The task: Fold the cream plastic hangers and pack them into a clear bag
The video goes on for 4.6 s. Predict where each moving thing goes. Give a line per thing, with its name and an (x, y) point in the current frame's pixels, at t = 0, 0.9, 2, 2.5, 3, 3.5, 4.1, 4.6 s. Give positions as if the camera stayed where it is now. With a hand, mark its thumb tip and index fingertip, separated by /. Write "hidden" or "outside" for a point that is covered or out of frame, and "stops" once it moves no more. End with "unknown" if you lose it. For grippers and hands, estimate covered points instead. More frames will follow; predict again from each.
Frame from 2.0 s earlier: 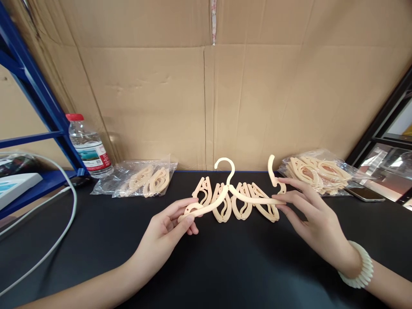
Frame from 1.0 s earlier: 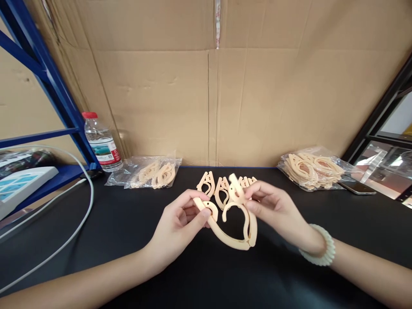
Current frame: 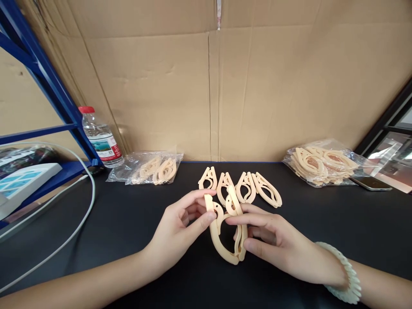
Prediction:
cream folding plastic hanger: (228, 227) (231, 227) (214, 231) (189, 200) (190, 191) (201, 175) stops
left hand: (216, 212)/(217, 195) (220, 210)/(221, 221) (219, 213)/(218, 217) (192, 181)/(189, 172) (195, 189)/(194, 177) (216, 201)/(216, 181) (223, 184)/(221, 171) (216, 184)/(217, 175)
right hand: (243, 243)/(224, 223) (247, 244)/(226, 230) (244, 258)/(221, 230) (257, 220)/(242, 190) (263, 193)/(252, 186) (242, 212)/(234, 189) (243, 185)/(240, 172) (259, 177)/(256, 172)

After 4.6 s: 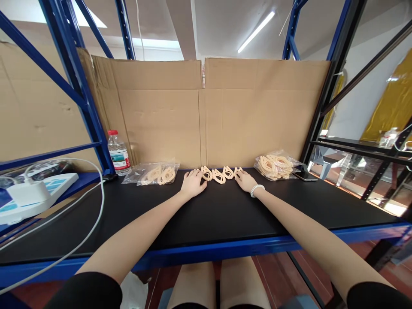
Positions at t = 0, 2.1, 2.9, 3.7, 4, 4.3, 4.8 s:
cream folding plastic hanger: (238, 173) (238, 173) (238, 173) (239, 177) (248, 181) (248, 178) (225, 193)
clear plastic bag: (148, 172) (194, 165) (221, 197) (224, 199) (223, 197) (223, 197) (222, 194)
left hand: (205, 182)/(206, 177) (201, 182)/(203, 183) (208, 194)/(213, 191) (210, 206)/(216, 203) (209, 206)/(219, 208) (210, 206)/(217, 209) (212, 207)/(221, 204)

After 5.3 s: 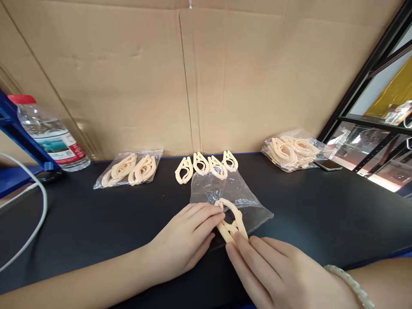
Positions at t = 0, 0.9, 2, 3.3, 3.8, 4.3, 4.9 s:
cream folding plastic hanger: (230, 161) (230, 161) (230, 161) (288, 216) (217, 215) (211, 197) (206, 190)
cream folding plastic hanger: (230, 222) (232, 188) stops
clear plastic bag: (227, 204) (220, 205) (231, 212) (232, 212) (229, 207) (224, 206) (220, 212)
right hand: (250, 267)/(229, 251) (234, 212)/(232, 207) (247, 166)/(233, 160) (339, 242)/(317, 226) (232, 268)/(219, 253) (219, 244)/(219, 239) (234, 210)/(232, 219)

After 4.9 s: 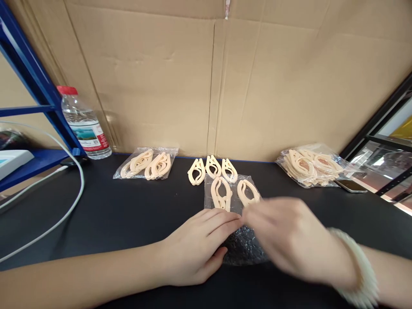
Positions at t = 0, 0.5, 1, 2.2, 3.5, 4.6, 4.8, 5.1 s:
cream folding plastic hanger: (229, 171) (230, 171) (244, 169) hidden (242, 190) (249, 198) stops
clear plastic bag: (236, 218) (248, 220) (247, 220) (247, 218) (243, 218) (245, 219) stops
left hand: (223, 246)/(248, 225) (223, 249)/(249, 225) (223, 245)/(249, 223) (222, 240)/(250, 216) (221, 243)/(247, 220) (225, 246)/(250, 240) stops
right hand: (253, 218)/(249, 227) (238, 164)/(225, 162) (261, 170)/(257, 170) unknown

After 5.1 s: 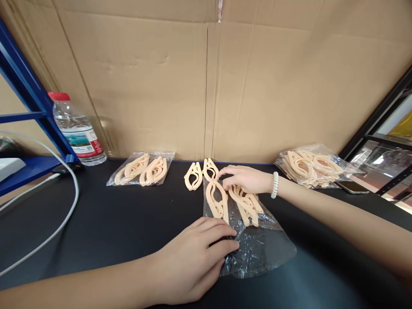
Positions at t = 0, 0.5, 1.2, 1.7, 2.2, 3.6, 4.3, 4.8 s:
cream folding plastic hanger: (193, 177) (193, 177) (193, 177) (193, 177) (193, 177) (193, 179) (270, 186) (253, 193)
cream folding plastic hanger: (210, 170) (210, 170) (217, 174) (262, 186) (258, 256) (244, 201) stops
clear plastic bag: (245, 227) (248, 229) (247, 234) (248, 234) (246, 232) (246, 237) (244, 232) (246, 230)
left hand: (222, 258)/(246, 251) (221, 258)/(245, 250) (222, 262)/(245, 249) (222, 259)/(246, 247) (219, 253)/(248, 231) (219, 264)/(247, 252) (218, 262)/(242, 258) (216, 253)/(246, 231)
right hand: (237, 183)/(229, 193) (236, 176)/(228, 185) (225, 168)/(223, 168) (292, 184)/(268, 170) (280, 293)/(266, 296) (202, 169)/(186, 170) (272, 173)/(265, 165) unknown

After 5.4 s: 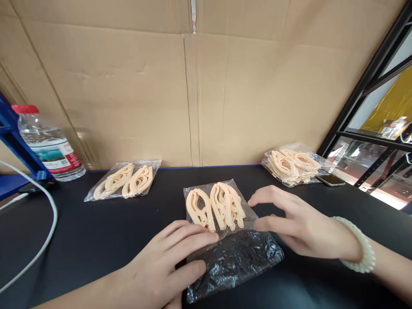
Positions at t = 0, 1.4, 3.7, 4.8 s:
clear plastic bag: (229, 238) (222, 215) (292, 161) (292, 161)
left hand: (184, 285)/(215, 275) (195, 242)/(195, 238) (254, 154)/(254, 156) (147, 184)/(130, 176)
right hand: (273, 227)/(257, 237) (259, 230)/(243, 210) unknown

